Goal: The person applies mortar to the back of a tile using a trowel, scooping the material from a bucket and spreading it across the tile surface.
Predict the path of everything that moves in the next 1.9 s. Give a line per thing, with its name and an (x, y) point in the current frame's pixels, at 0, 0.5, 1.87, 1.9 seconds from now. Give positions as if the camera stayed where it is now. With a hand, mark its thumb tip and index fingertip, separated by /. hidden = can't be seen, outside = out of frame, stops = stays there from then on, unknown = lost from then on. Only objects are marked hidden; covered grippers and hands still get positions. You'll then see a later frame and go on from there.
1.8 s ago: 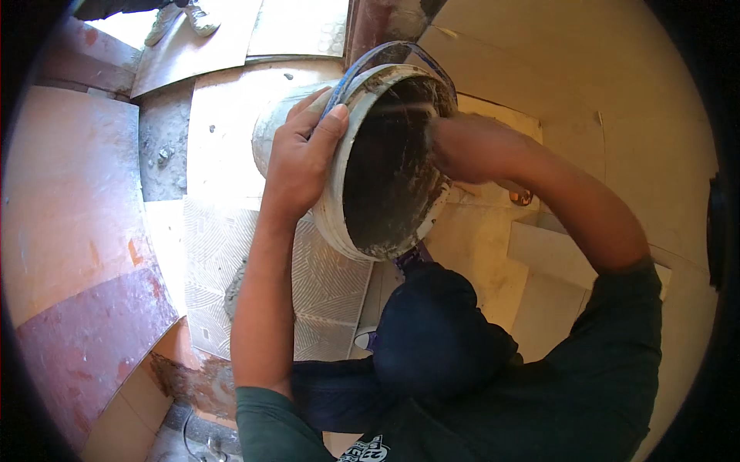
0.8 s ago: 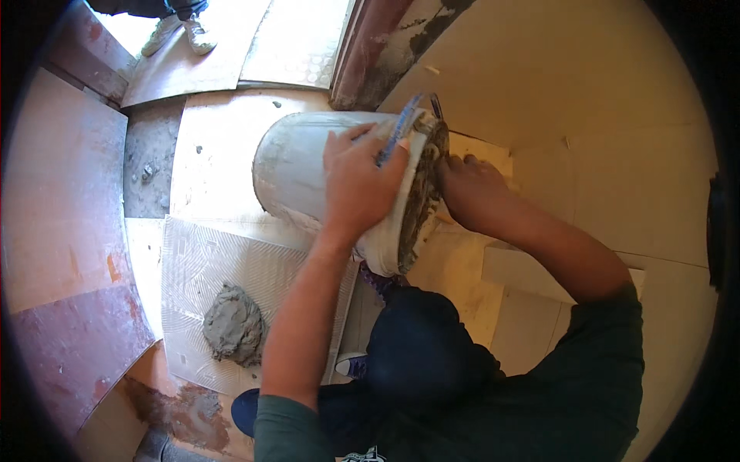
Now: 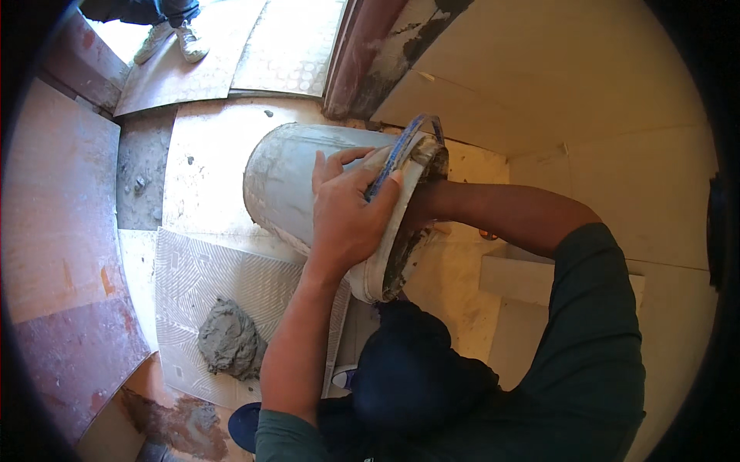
white plastic mortar bucket: (341, 202) (358, 215) (343, 193) (339, 190)
left hand: (401, 179)/(394, 157) (368, 196)/(364, 175) (284, 128)/(293, 119) (279, 121)/(292, 116)
right hand: (395, 221)/(385, 213) (385, 252)/(393, 250) (395, 261)/(394, 260) (398, 260)/(396, 259)

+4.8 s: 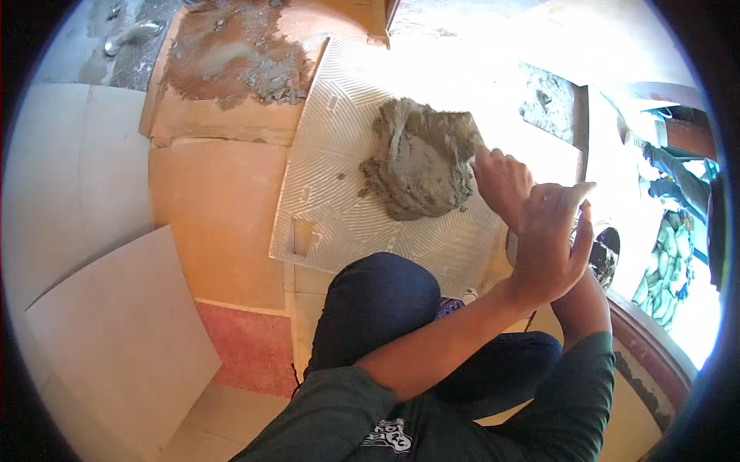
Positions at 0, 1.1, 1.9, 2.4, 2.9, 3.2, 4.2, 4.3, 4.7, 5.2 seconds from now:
wooden-handled trowel: (465, 148) (483, 192) (507, 178) (513, 181) (464, 188) (485, 151) (417, 134) (426, 116) (422, 141) (385, 129)
left hand: (584, 213)/(587, 181) (596, 233)/(600, 209) (585, 251)/(582, 237) (588, 252)/(590, 237) (585, 256)/(587, 241) (588, 257)/(583, 245) (592, 237)/(594, 203) (602, 233)/(607, 193) (590, 220)/(596, 177) (590, 223)/(596, 179)
right hand: (477, 164)/(488, 162) (510, 222)/(516, 219) (518, 207)/(526, 199) (528, 190)/(517, 194) (471, 213)/(483, 209) (491, 179)/(500, 171) (437, 164)/(450, 160) (443, 139)/(456, 137) (441, 139)/(438, 162) (388, 146)/(401, 162)

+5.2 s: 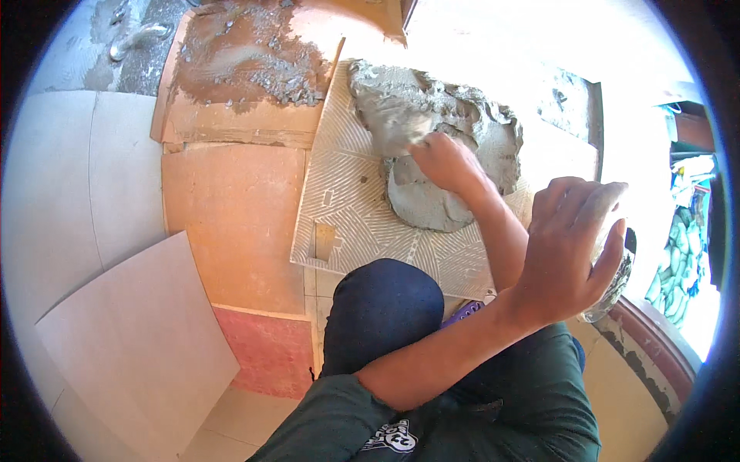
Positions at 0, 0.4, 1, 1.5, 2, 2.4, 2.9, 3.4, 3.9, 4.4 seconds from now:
wooden-handled trowel: (405, 132) (412, 98) (467, 136) (474, 138) (455, 123) (437, 109) (450, 195) (469, 240) (508, 190) (400, 226)
left hand: (615, 229)/(621, 186) (615, 226)/(622, 183) (616, 227)/(621, 197) (614, 238)/(620, 213) (616, 238)/(623, 215) (620, 238)/(623, 208) (613, 233)/(613, 206) (476, 102)/(462, 74) (384, 84)/(352, 44) (578, 229)/(579, 193)
right hand: (408, 149)/(421, 165) (429, 123)/(439, 122) (487, 144)/(493, 164) (492, 142)/(483, 158) (455, 144)/(467, 147) (449, 121)/(462, 136) (463, 203)/(478, 212) (486, 239)/(491, 262) (520, 202)/(527, 204) (417, 232)/(415, 256)

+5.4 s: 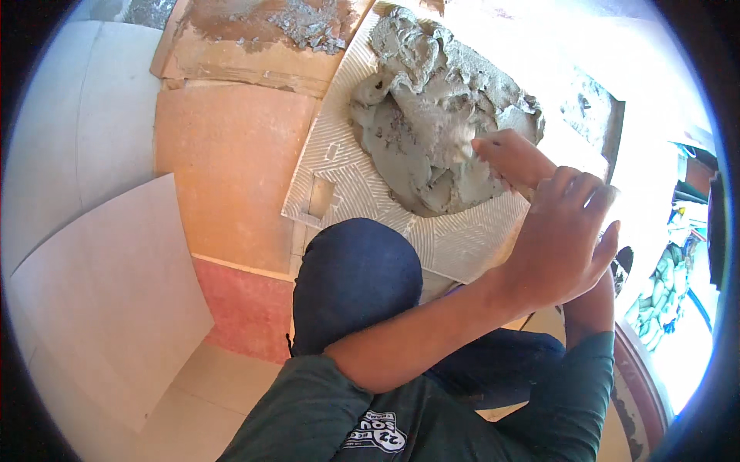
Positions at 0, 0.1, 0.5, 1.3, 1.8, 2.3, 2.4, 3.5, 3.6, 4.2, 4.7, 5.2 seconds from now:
wooden-handled trowel: (445, 136) (451, 138) (405, 172) (433, 94) (414, 140) (400, 179) (428, 158) (493, 234) (512, 204) (531, 201) (531, 209) (496, 260)
left hand: (610, 225)/(613, 192) (611, 222)/(615, 188) (613, 216)/(616, 183) (621, 218)/(619, 180) (621, 219)/(621, 183) (622, 228)/(628, 188) (618, 221)/(620, 182) (513, 39)/(483, 0) (513, 38)/(484, 3) (522, 47)/(489, 4) (537, 55)/(510, 12) (540, 65)/(514, 26)
right hand: (474, 146)/(482, 158) (491, 144)/(494, 168) (429, 169)/(439, 191) (452, 99)/(468, 118) (434, 174)/(452, 166) (414, 186)/(432, 201) (440, 183)/(461, 185) (509, 255)/(516, 259) (524, 238)/(532, 240) (554, 213)/(550, 231) (542, 233)/(545, 244) (513, 278)/(518, 284)

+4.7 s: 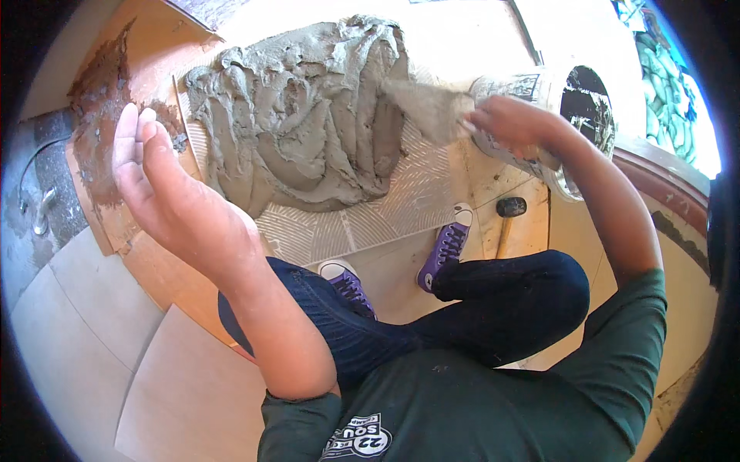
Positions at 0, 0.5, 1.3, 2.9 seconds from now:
wooden-handled trowel: (439, 113) (444, 187) (445, 187) (430, 134)
large ribbed tile with rectangular cutout: (319, 143) (319, 143) (312, 157) (321, 148)
left hand: (144, 133)/(131, 108) (168, 111)/(154, 93) (365, 242)/(377, 245) (366, 250)/(373, 228)
right hand: (468, 127)/(486, 131) (473, 192)/(489, 189) (479, 201)/(484, 200) (452, 163)/(456, 151)

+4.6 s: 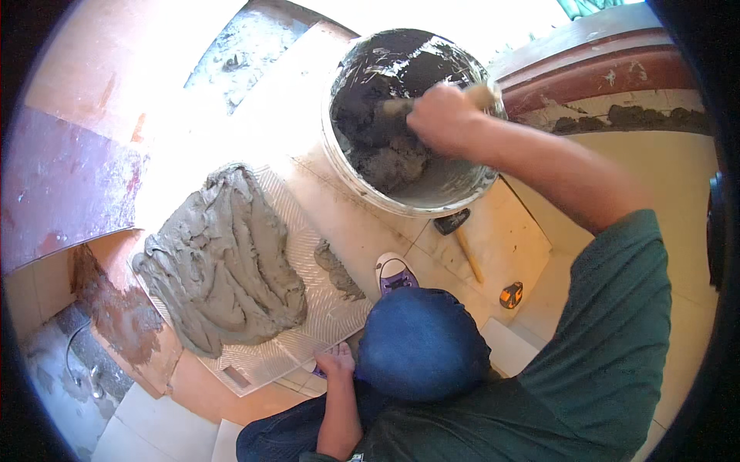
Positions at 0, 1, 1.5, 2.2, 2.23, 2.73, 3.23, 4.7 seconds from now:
white plastic mortar bucket: (410, 122) (410, 122) (400, 126) (399, 126) (398, 126) (401, 129) (406, 128) (362, 185)
wooden-handled trowel: (397, 113) (401, 99) (406, 148) (392, 173) (391, 171) (392, 140) (426, 129) (246, 325)
left hand: (312, 346)/(326, 340) (306, 227)/(317, 220) (323, 184)/(345, 177) (326, 187)/(345, 187) (325, 187)/(345, 187) (327, 187)/(340, 184) (330, 181)/(347, 181) outside/(128, 443)
right hand: (433, 145)/(438, 142) (438, 114)/(435, 111) (436, 156)/(436, 146) (408, 166)/(419, 181) (405, 165)/(417, 180) (408, 134)/(427, 148) (461, 129)/(480, 146) (289, 323)/(275, 308)

